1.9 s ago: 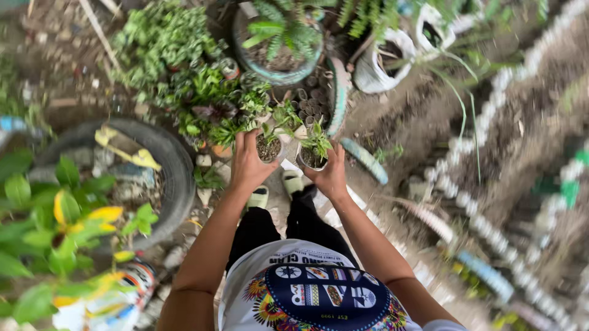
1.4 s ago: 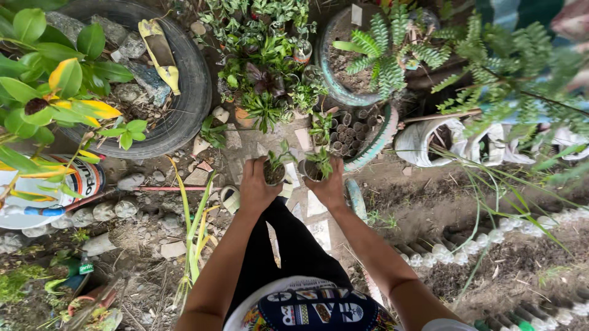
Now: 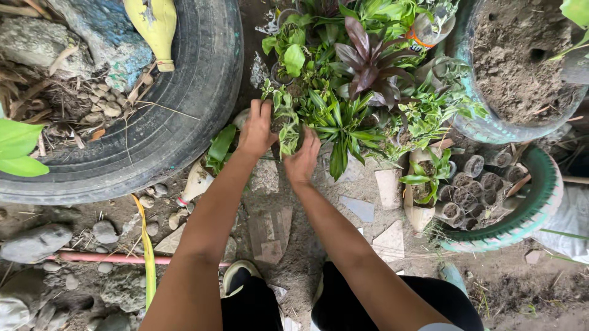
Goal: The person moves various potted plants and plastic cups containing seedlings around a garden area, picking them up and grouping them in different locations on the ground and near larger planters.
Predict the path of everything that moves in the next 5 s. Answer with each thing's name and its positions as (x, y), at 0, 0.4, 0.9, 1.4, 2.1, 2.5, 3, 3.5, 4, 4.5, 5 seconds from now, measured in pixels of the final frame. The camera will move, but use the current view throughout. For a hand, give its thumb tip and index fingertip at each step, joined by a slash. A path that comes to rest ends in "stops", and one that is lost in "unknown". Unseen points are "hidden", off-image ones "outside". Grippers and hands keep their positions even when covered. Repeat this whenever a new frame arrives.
clear plastic cup with leafy green seedling: (291, 142) (289, 142) (295, 152) (296, 152) (273, 142) (272, 138) (271, 138) (263, 110) (269, 110) (268, 110) (257, 104)
left hand: (278, 135)/(271, 101) (272, 126)/(270, 101) (286, 136)/(283, 110) (279, 137)/(281, 100) (262, 141)/(264, 135) (260, 142)/(255, 130) (255, 139)/(258, 122) (253, 110)/(250, 99) (259, 111)/(257, 104) (254, 115)/(246, 107) (231, 125)/(227, 104)
right hand: (284, 148)/(307, 124) (283, 150)/(306, 128) (288, 161)/(309, 137) (288, 159)/(310, 136) (272, 159)/(290, 132) (297, 150)/(302, 139) (291, 129)/(289, 133) (292, 131)/(295, 134) (294, 133)/(300, 134) (298, 136)/(297, 137) (315, 131)/(321, 122)

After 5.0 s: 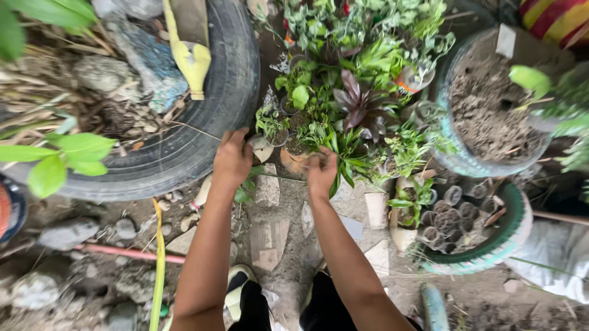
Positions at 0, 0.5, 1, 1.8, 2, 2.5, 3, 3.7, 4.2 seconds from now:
left hand: (247, 145)/(246, 128) (123, 292)/(118, 258) unknown
right hand: (314, 154)/(320, 147) (356, 235)/(369, 192) unknown

